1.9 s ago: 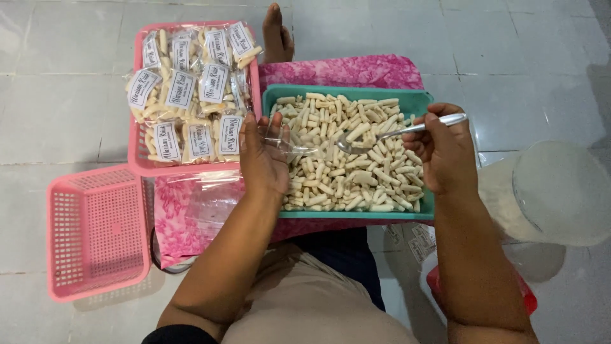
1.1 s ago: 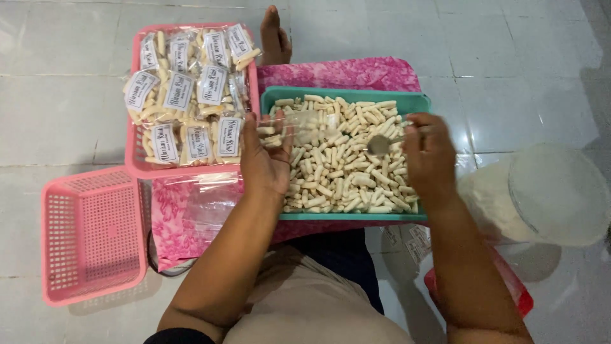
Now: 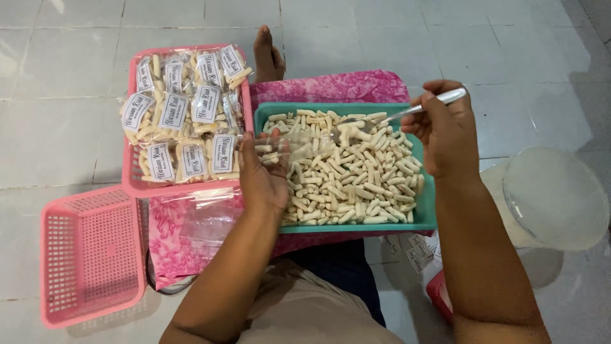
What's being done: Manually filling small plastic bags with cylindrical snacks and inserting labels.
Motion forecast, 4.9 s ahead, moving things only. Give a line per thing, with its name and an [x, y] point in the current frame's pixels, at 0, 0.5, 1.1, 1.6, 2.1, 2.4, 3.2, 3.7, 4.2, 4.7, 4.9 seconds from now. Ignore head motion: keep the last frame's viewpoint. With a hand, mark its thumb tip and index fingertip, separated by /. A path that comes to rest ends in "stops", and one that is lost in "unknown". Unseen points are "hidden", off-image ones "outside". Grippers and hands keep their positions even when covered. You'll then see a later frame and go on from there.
metal spoon: [399, 114] [401, 118] [357, 155] [392, 123] [337, 130] [378, 126] [372, 132] [380, 93] [355, 127] [360, 142] [362, 145]
small clear plastic bag: [291, 146] [291, 144] [279, 144] [285, 146] [295, 141] [295, 143] [284, 143] [298, 146] [300, 147] [314, 155] [313, 153]
left hand: [248, 138]/[249, 136] [253, 139]/[258, 140] [236, 137]/[241, 136] [246, 142]/[246, 137] [262, 142]/[271, 139] [255, 144]/[265, 142] [242, 140]/[255, 133] [259, 145]/[270, 137] [260, 143]/[279, 140] [279, 143]/[304, 143] [279, 140]/[304, 144]
right hand: [427, 95]/[432, 86] [425, 112]/[426, 107] [370, 142]/[364, 140] [417, 106]/[415, 101] [371, 125]/[370, 118] [400, 110]/[400, 104] [393, 114]/[390, 111] [405, 73]/[407, 62] [396, 127]/[401, 114] [402, 150]/[404, 142] [400, 160]/[402, 155]

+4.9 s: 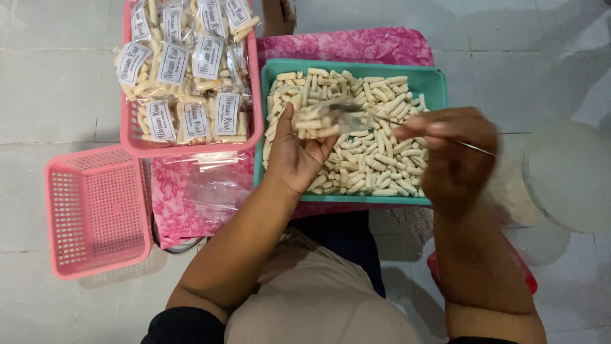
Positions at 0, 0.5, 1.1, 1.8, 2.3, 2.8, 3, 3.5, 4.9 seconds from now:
metal spoon: [406, 126] [447, 125] [344, 154] stops
small clear plastic bag: [323, 119] [308, 115] [315, 147] [341, 155] [335, 156] [338, 157] [343, 155] [336, 155] [318, 187]
left hand: [286, 104]/[314, 109] [270, 107]/[295, 108] [285, 141]/[277, 114] [319, 175]/[320, 149] [319, 172]/[315, 151] [318, 174]/[321, 156] [320, 179]/[325, 160] [319, 177]/[322, 161] [309, 175]/[314, 164]
right hand: [431, 138]/[433, 132] [490, 149]/[491, 141] [356, 204]/[356, 176] [356, 161]/[359, 137] [341, 167]/[345, 139] [348, 168]/[354, 143] [352, 165]/[359, 142] [350, 162]/[348, 153] [332, 178]/[329, 166]

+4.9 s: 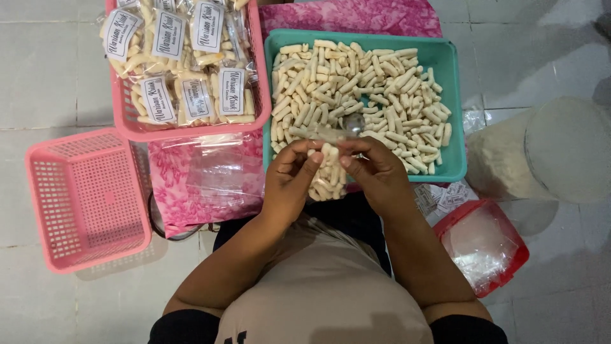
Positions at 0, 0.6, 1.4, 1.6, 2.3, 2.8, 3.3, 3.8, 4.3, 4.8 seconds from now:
small clear plastic bag: [327, 170] [327, 175] [326, 175] [328, 177] [325, 172] [324, 170] [328, 172] [330, 168] [345, 187] [366, 192]
left hand: [319, 157]/[323, 145] [322, 158]/[326, 154] [317, 153]/[330, 152] [317, 153]/[331, 147] [317, 154]/[326, 156] [317, 152]/[325, 150] [327, 159]/[331, 158] [320, 155]/[337, 153] [345, 185]/[349, 175] [357, 216]/[368, 195]
right hand: [342, 160]/[339, 147] [341, 161]/[338, 148] [338, 166]/[340, 157] [341, 164]/[345, 151] [337, 171]/[340, 148] [334, 175]/[335, 147] [339, 166]/[342, 148] [368, 148]/[379, 130] [353, 170]/[354, 162] [385, 180]/[383, 159]

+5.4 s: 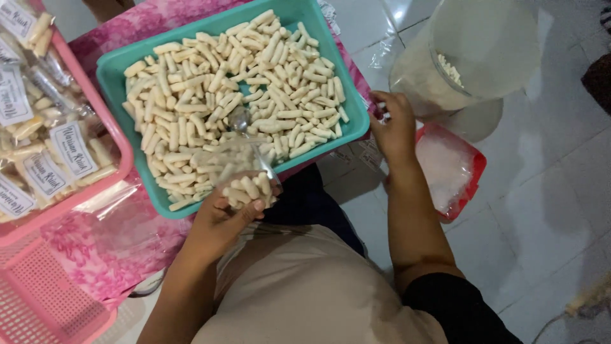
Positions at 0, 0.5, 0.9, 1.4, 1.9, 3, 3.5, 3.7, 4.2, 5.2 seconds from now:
small clear plastic bag: [243, 180] [239, 177] [236, 178] [226, 184] [192, 189] [202, 186] [202, 181] [204, 181] [211, 183] [203, 187]
white printed paper label: [380, 111] [364, 89] [371, 88] [397, 79] [267, 177] [231, 182] [231, 168] [232, 169] [231, 175] [211, 193]
left hand: [272, 199]/[268, 175] [266, 191]/[260, 177] [262, 192]/[257, 175] [255, 203]/[249, 185] [175, 201]/[158, 172] [176, 192]/[165, 169] [195, 206]/[143, 156] [191, 198]/[147, 154] [195, 195]/[177, 158] [200, 200]/[170, 156]
right hand: [366, 112]/[371, 96] [366, 105]/[369, 93] [373, 100]/[381, 83] [399, 96]/[403, 74] [288, 180]/[264, 164] [227, 198]/[211, 129] [237, 182]/[216, 117] [233, 175]/[214, 123] [233, 175]/[211, 120] [230, 186]/[214, 125]

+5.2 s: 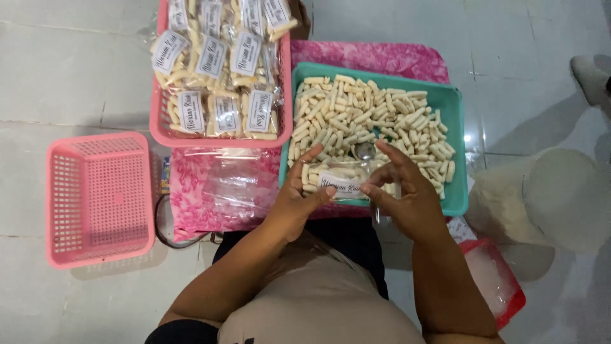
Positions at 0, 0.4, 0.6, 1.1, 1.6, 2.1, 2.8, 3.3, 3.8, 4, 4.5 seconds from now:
small clear plastic bag: [339, 180] [342, 182] [336, 180] [351, 176] [338, 187] [332, 191] [329, 191] [324, 199] [324, 162] [317, 120] [292, 61]
white printed paper label: [342, 187] [335, 190] [329, 187] [348, 184] [339, 201] [333, 199] [329, 200] [334, 208] [334, 161] [329, 121] [297, 57]
left hand: [336, 187]/[321, 145] [337, 187]/[323, 143] [332, 181]/[315, 141] [328, 193]/[308, 148] [332, 194]/[332, 176] [316, 181]/[330, 180] [312, 187]/[299, 165] [334, 206]/[319, 178] [319, 166]/[309, 148] [297, 128]/[286, 110] [240, 84]/[254, 31]
right hand: [362, 190]/[379, 143] [361, 192]/[373, 149] [370, 191]/[399, 143] [370, 181]/[390, 150] [349, 192]/[361, 162] [349, 192]/[338, 181] [329, 209]/[331, 189] [340, 198]/[340, 197] [339, 167]/[337, 144] [325, 137]/[324, 113] [291, 61]/[297, 46]

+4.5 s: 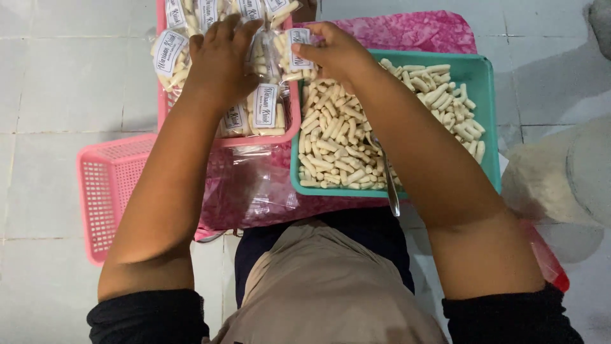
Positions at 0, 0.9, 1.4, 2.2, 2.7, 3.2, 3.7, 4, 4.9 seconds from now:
small clear plastic bag: [294, 54] [278, 50] [273, 77] stops
white printed paper label: [300, 49] [279, 43] [275, 71] stops
small clear plastic bag: hidden hidden hidden [231, 169] [223, 170] [297, 206] [305, 209] [305, 206] [299, 212]
left hand: [245, 81]/[254, 22] [272, 83]/[260, 30] [245, 153]/[245, 137] [222, 174]/[208, 170] [204, 178]/[207, 174] [307, 226]/[303, 224] [311, 218]/[305, 222] [309, 215]/[309, 218] [296, 211]/[294, 207]
right hand: [296, 51]/[302, 32] [280, 36]/[293, 22] [362, 106]/[350, 92] [386, 226]/[375, 206] [352, 234]/[340, 216] [311, 210]/[310, 195] [323, 210]/[319, 213] [326, 205]/[329, 202] [318, 217]/[315, 211]

